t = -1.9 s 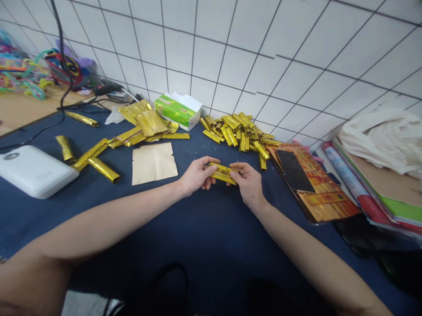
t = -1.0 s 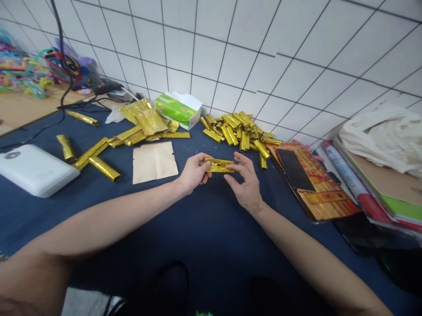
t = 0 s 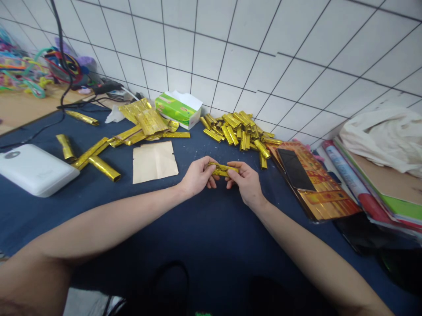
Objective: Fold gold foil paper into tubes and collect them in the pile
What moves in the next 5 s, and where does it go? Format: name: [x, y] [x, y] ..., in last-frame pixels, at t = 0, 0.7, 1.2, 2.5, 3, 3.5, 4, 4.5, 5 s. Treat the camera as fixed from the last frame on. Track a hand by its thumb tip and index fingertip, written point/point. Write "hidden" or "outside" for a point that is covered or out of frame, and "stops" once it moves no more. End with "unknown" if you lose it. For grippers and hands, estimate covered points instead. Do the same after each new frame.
gold foil paper: [223, 170] [222, 171] [224, 169] [221, 170] [220, 176] [219, 171] [214, 169] [219, 171] [219, 169]
left hand: [215, 166]/[218, 167] [220, 172]/[218, 172] [218, 168]/[220, 168] [217, 165]/[216, 172] [221, 173]/[215, 185] [214, 161]/[211, 172] [228, 170]/[217, 177] [218, 157]/[215, 177] [214, 158]/[206, 169]
right hand: [228, 170]/[228, 166] [228, 171]/[227, 169] [232, 169]/[228, 165] [226, 172]/[224, 172] [220, 177]/[227, 190] [224, 173]/[224, 185] [222, 175]/[223, 187] [225, 174]/[223, 185] [226, 171]/[227, 186]

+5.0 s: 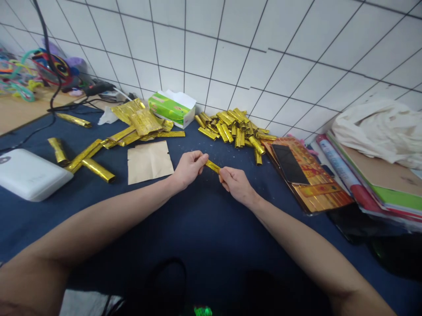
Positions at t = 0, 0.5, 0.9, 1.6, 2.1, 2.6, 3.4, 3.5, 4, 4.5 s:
gold foil paper: [214, 167] [214, 165] [222, 170] [220, 175] [221, 170] [220, 166] [217, 165] [218, 166] [216, 168] [215, 169]
left hand: [209, 155]/[201, 167] [207, 153]/[201, 164] [223, 174]/[218, 181] [223, 175]/[217, 184] [218, 171]/[216, 180] [213, 163]/[209, 172] [211, 162]/[211, 169] [212, 164]/[211, 171] [210, 164]/[208, 172] [207, 165]/[211, 164]
right hand: [220, 168]/[222, 183] [221, 169]/[221, 180] [227, 163]/[228, 176] [222, 169]/[222, 184] [228, 165]/[229, 179] [232, 161]/[230, 175] [225, 167]/[222, 172] [222, 170]/[220, 167] [222, 171]/[221, 179] [219, 172]/[217, 173]

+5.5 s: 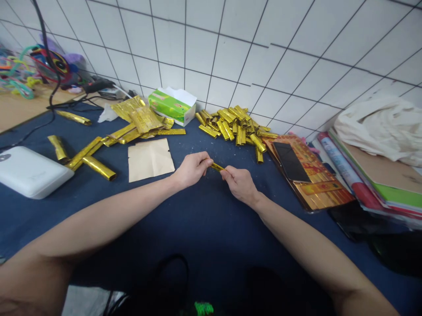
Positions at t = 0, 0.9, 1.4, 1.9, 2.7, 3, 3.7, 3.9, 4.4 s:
left hand: [212, 160]/[207, 169] [214, 168]/[214, 175] [212, 156]/[209, 164] [212, 163]/[212, 161] [207, 156]/[205, 154] [210, 158]/[209, 155] [213, 166]/[215, 157] [214, 170]/[217, 155] [213, 170]/[215, 168]
right hand: [221, 171]/[225, 181] [219, 174]/[223, 183] [222, 171]/[223, 177] [226, 166]/[230, 178] [223, 170]/[223, 164] [226, 165]/[225, 164] [228, 161]/[227, 166] [229, 160]/[228, 165] [232, 158]/[231, 163]

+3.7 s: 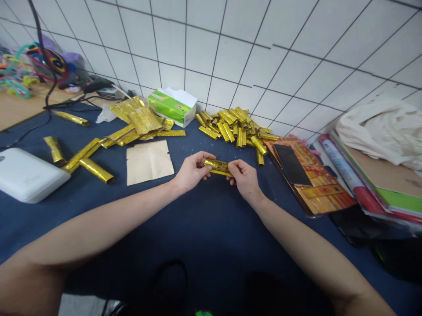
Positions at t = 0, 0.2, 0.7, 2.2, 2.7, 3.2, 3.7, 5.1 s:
gold foil paper: [219, 167] [219, 168] [223, 166] [220, 166] [217, 174] [217, 176] [222, 175] [225, 177]
left hand: [213, 169]/[215, 160] [215, 173]/[217, 157] [213, 173]/[215, 171] [210, 170]/[219, 162] [216, 171]/[222, 167] [219, 174]/[224, 170] [218, 176]/[228, 170] [223, 189]/[233, 178]

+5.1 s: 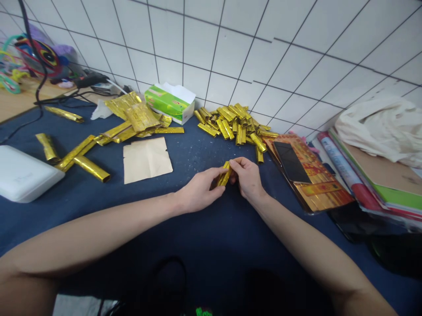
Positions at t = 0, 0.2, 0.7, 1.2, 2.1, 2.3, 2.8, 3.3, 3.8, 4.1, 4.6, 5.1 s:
gold foil paper: [224, 175] [225, 174] [220, 174] [219, 171] [221, 166] [220, 167] [217, 168] [214, 172] [220, 175] [222, 169] [219, 170] [217, 170]
left hand: [222, 187]/[232, 176] [220, 184]/[231, 176] [219, 181]/[226, 167] [219, 173]/[221, 169] [213, 164]/[212, 159] [212, 162]/[205, 157] [213, 165]/[212, 166] [211, 169]/[211, 159] [212, 168]/[214, 167] [218, 166]/[217, 161] [212, 167]/[214, 164] [210, 166]/[212, 165]
right hand: [230, 161]/[231, 166] [230, 161]/[229, 163] [229, 161]/[230, 164] [223, 170]/[222, 165] [227, 168]/[226, 163] [224, 173]/[222, 167] [225, 172]/[220, 165] [222, 176]/[214, 172] [217, 178]/[214, 169] [223, 172]/[219, 166] [223, 174]/[216, 170] [221, 175]/[217, 172]

